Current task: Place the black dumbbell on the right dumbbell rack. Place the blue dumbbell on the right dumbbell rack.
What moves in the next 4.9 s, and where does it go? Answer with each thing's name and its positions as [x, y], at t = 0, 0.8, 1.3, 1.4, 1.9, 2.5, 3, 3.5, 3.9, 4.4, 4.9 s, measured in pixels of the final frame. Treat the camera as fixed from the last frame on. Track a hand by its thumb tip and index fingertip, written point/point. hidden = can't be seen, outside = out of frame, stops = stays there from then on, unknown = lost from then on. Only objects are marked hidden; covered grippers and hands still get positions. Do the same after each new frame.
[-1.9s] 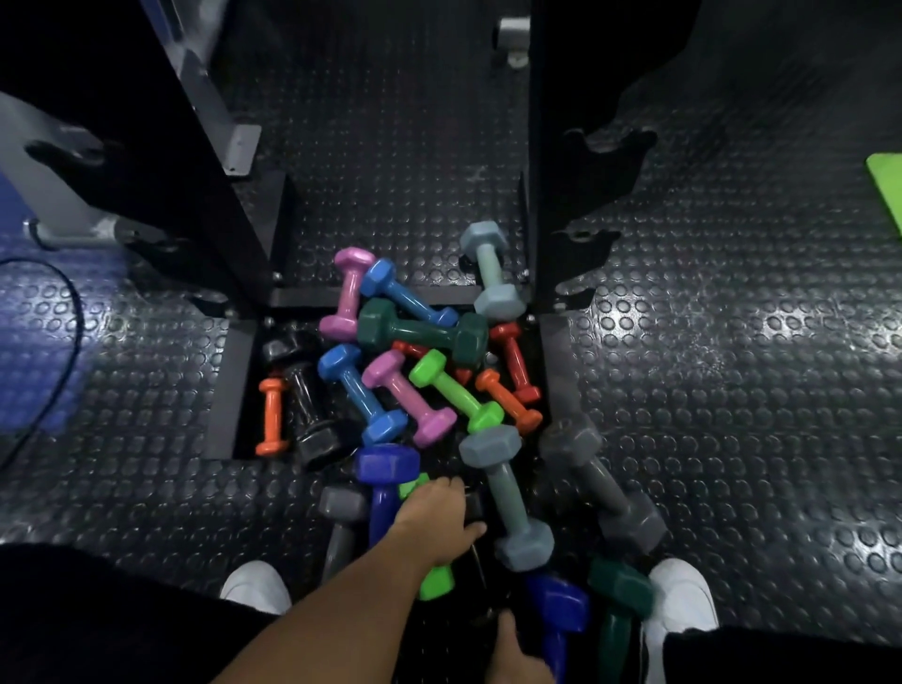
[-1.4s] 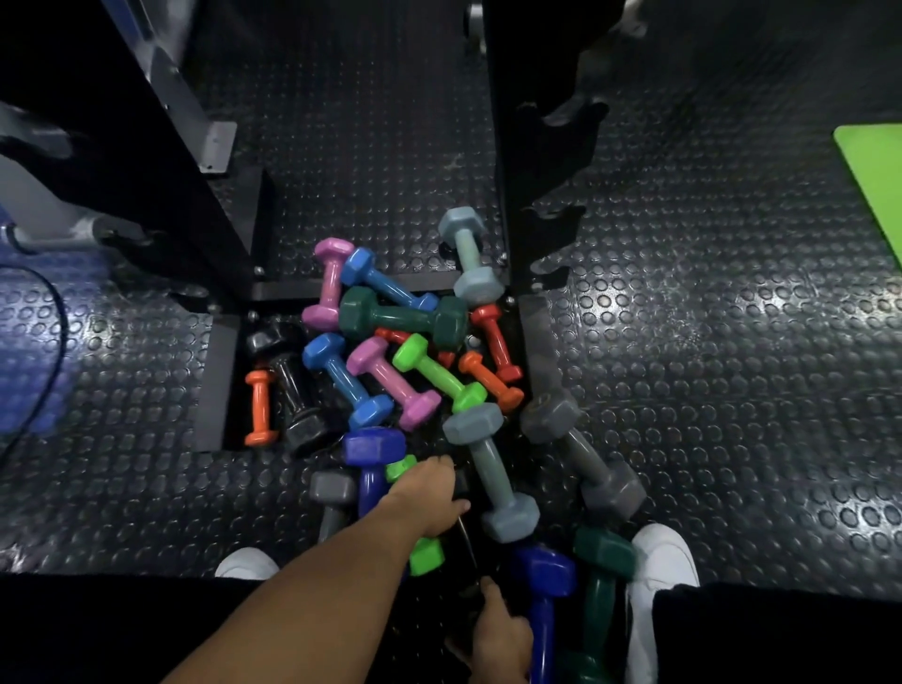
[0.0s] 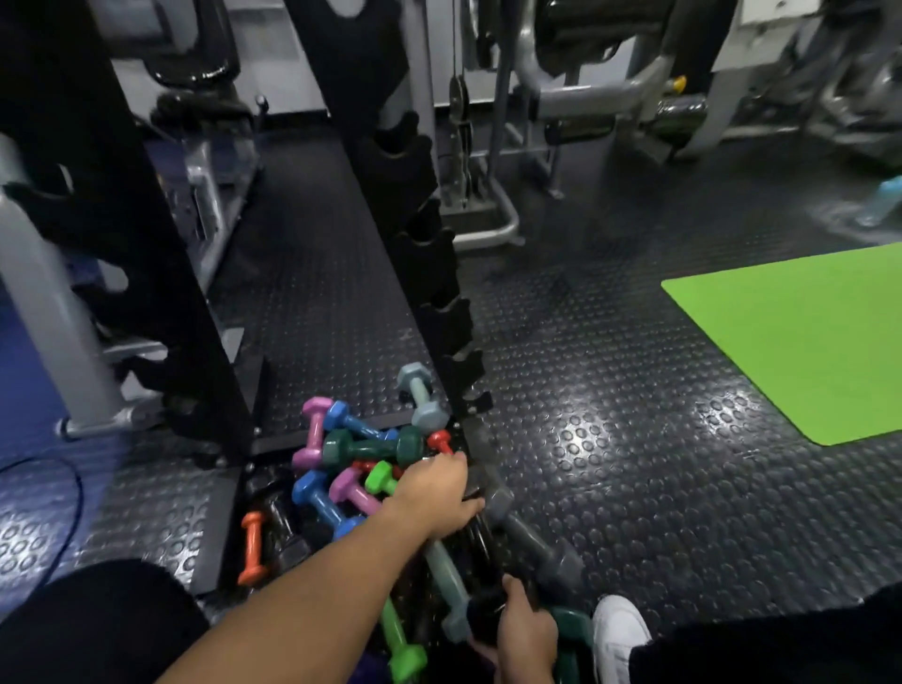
black dumbbell: [479, 550] [531, 362] [513, 344] [506, 347] [489, 360] [472, 364] [470, 381] [475, 388] [475, 405] stops
left hand: [485, 496]/[459, 467] [547, 324]/[529, 308] [528, 315]/[513, 302] [523, 320]/[508, 306] [502, 339]/[489, 322] [480, 342]/[466, 330] [489, 356]/[462, 349] [520, 348]/[499, 341] [525, 376]/[525, 372] [526, 487]/[524, 480] [536, 582]/[531, 578]
right hand: [493, 577]/[492, 614] [546, 390]/[555, 394] [525, 365]/[528, 376] [518, 367]/[521, 380] [501, 372]/[498, 388] [485, 373]/[484, 396] [489, 367]/[487, 396] [492, 370]/[493, 393] [509, 411]/[503, 422] [527, 514]/[519, 518] [532, 621]/[521, 630]

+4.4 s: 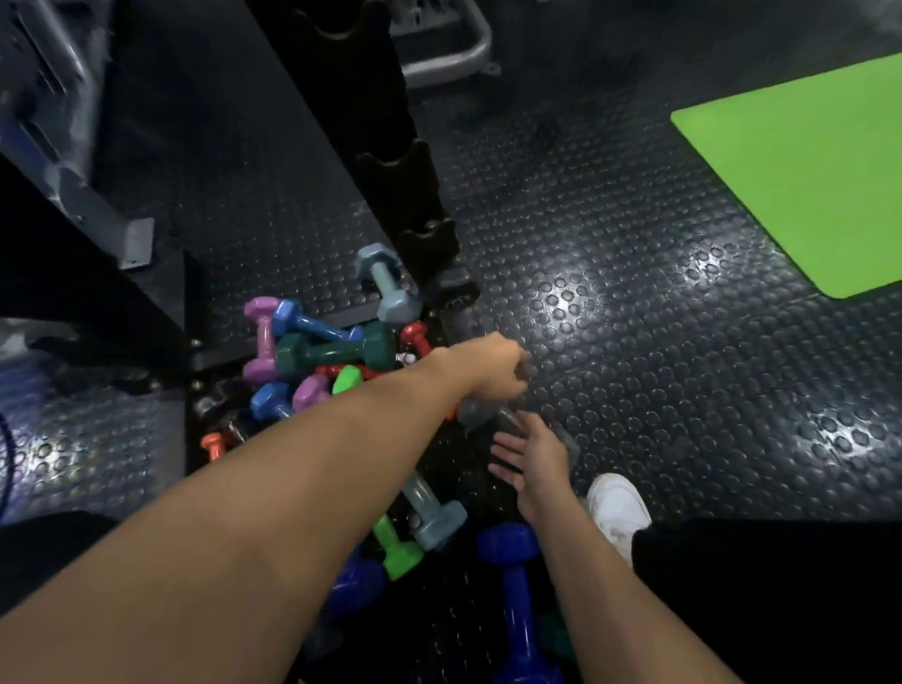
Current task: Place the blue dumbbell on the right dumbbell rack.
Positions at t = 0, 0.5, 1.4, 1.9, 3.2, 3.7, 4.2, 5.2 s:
dark blue dumbbell: [519, 606] [519, 606] [518, 612] [515, 619] [483, 567] [486, 483] [504, 368] [462, 198]
left hand: [519, 384]/[516, 375] [534, 481]/[526, 475] [540, 575]/[520, 536] [532, 565]/[522, 531] [501, 530]/[489, 510] [496, 450]/[482, 428] [526, 323]/[507, 302] [486, 148]/[470, 119]
right hand: [521, 414]/[511, 417] [530, 519]/[518, 525] [532, 651]/[530, 666] [525, 662]/[527, 663] [494, 632]/[489, 641] [508, 538]/[519, 552] [531, 414]/[542, 425] [481, 213]/[486, 235]

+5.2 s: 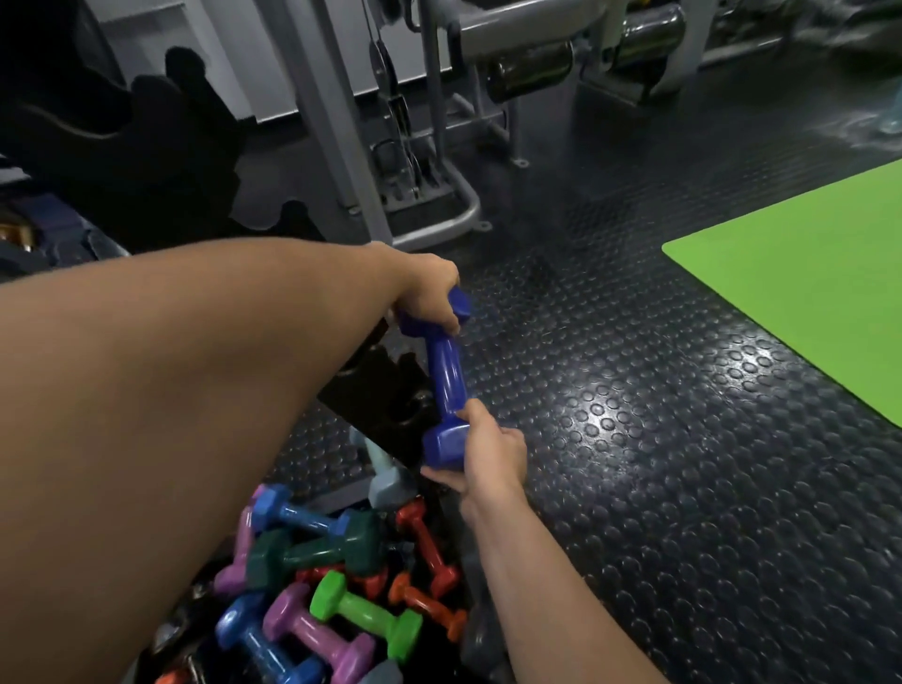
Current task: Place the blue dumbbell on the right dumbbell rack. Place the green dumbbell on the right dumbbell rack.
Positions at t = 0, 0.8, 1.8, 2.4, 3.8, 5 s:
dark blue dumbbell: [445, 374] [420, 358] [396, 390] [400, 403] [404, 421] [404, 421]
left hand: [458, 334]/[441, 305] [423, 323]/[412, 300] [388, 349]/[377, 329] [423, 338]/[415, 334] outside outside
right hand: [455, 407]/[467, 423] [429, 376]/[451, 399] [411, 397]/[425, 423] [425, 394]/[435, 422] outside outside

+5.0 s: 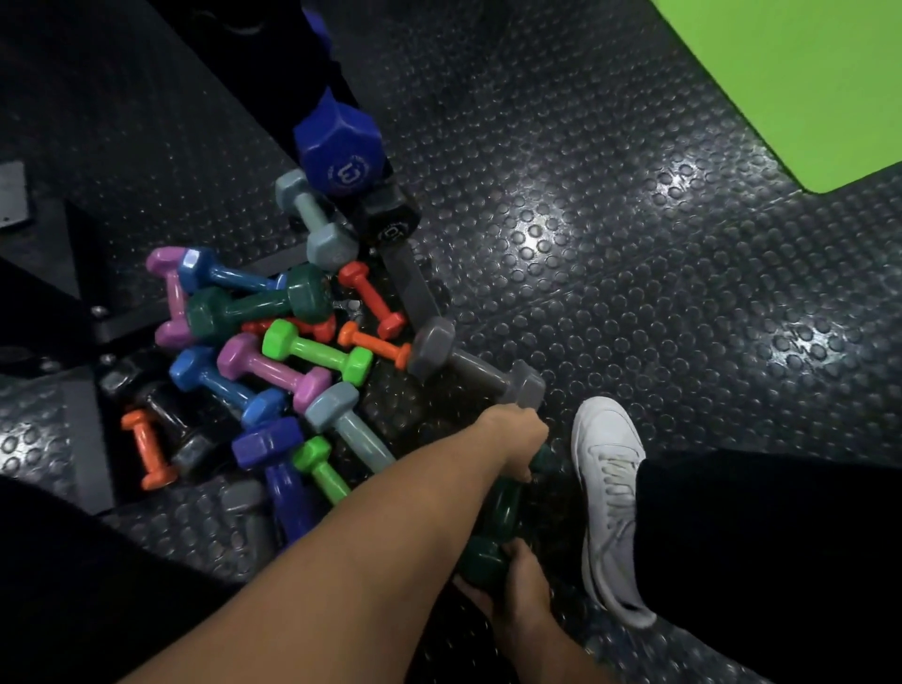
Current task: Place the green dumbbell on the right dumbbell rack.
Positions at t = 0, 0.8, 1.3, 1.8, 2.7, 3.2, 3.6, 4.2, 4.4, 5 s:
dark green dumbbell: [505, 508] [508, 511] [526, 494] [534, 372] [406, 35] outside outside outside outside [251, 7]
left hand: [529, 475]/[524, 448] [531, 475]/[527, 445] [545, 456]/[540, 422] [534, 318]/[510, 303] [345, 19]/[248, 73] outside/[218, 24] outside/[235, 37] outside/[230, 43] outside/[234, 54] outside/[230, 54]
right hand: [497, 548]/[487, 547] [489, 530]/[496, 535] [320, 496]/[343, 492] [562, 400]/[559, 416] outside outside outside outside outside outside

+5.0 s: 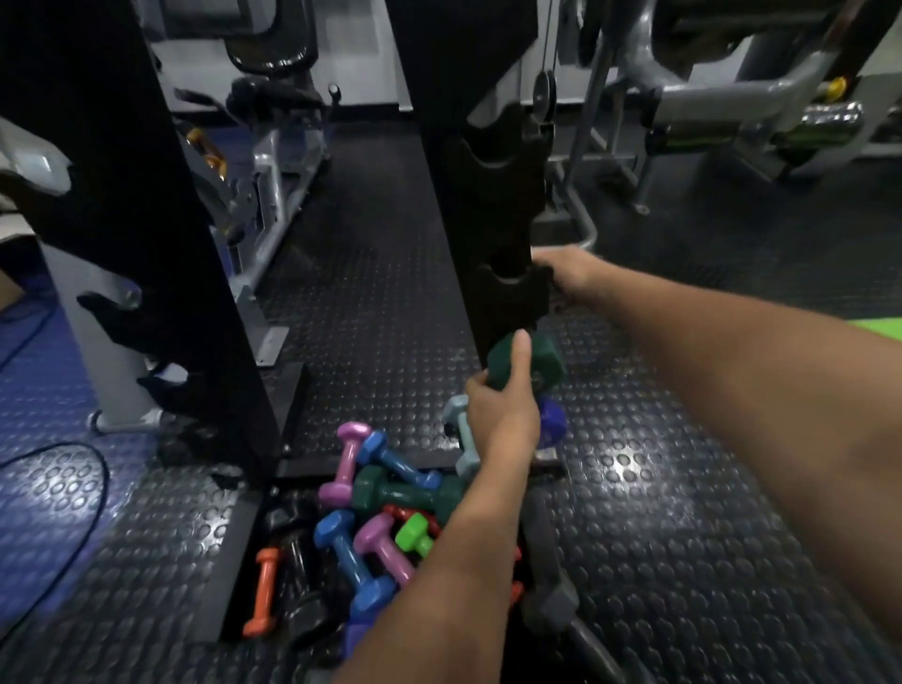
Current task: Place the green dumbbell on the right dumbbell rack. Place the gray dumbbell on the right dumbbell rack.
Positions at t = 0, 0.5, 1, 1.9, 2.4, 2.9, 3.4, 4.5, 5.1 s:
dark gray dumbbell: [585, 642] [585, 642] [585, 642] [594, 654] [593, 654] [595, 654] [639, 557] [590, 242] [535, 226]
left hand: [518, 332]/[504, 373] [516, 413]/[499, 425] [559, 554]/[538, 545] [593, 619]/[552, 565] [589, 621]/[562, 578] [587, 621]/[552, 589] [631, 531]/[576, 504] [560, 224]/[528, 265] [539, 218]/[488, 273]
right hand: [518, 258]/[521, 282] [582, 309]/[584, 316] [650, 487]/[639, 487] [639, 667]/outside [625, 675]/[636, 682] [628, 672]/[639, 678] [684, 560]/[705, 565] [609, 201]/[636, 182] [537, 162]/[540, 157]

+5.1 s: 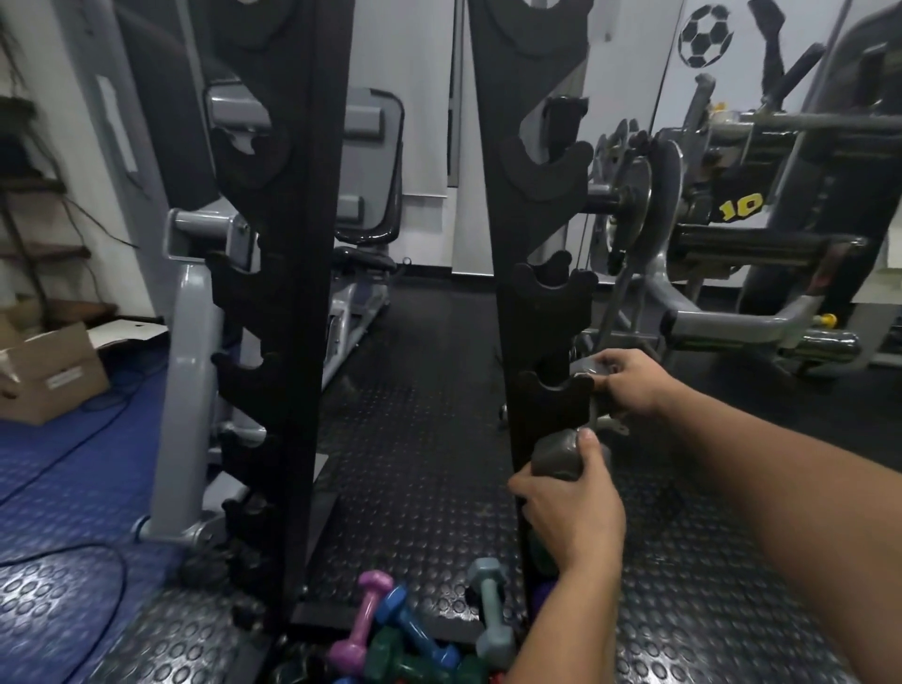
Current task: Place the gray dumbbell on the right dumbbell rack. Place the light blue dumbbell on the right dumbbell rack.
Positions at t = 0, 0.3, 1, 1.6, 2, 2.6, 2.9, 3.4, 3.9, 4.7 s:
dark gray dumbbell: [578, 426] [577, 426] [566, 449] [566, 460] stops
left hand: [586, 434]/[540, 465] [596, 432]/[543, 465] [577, 441]/[536, 480] [560, 464]/[535, 493] [521, 576]/[504, 598] outside outside outside outside outside
right hand: [581, 379]/[583, 374] [574, 374]/[571, 370] [568, 331]/[538, 379] [580, 357]/[576, 393] [616, 500]/[617, 511] outside outside outside outside outside

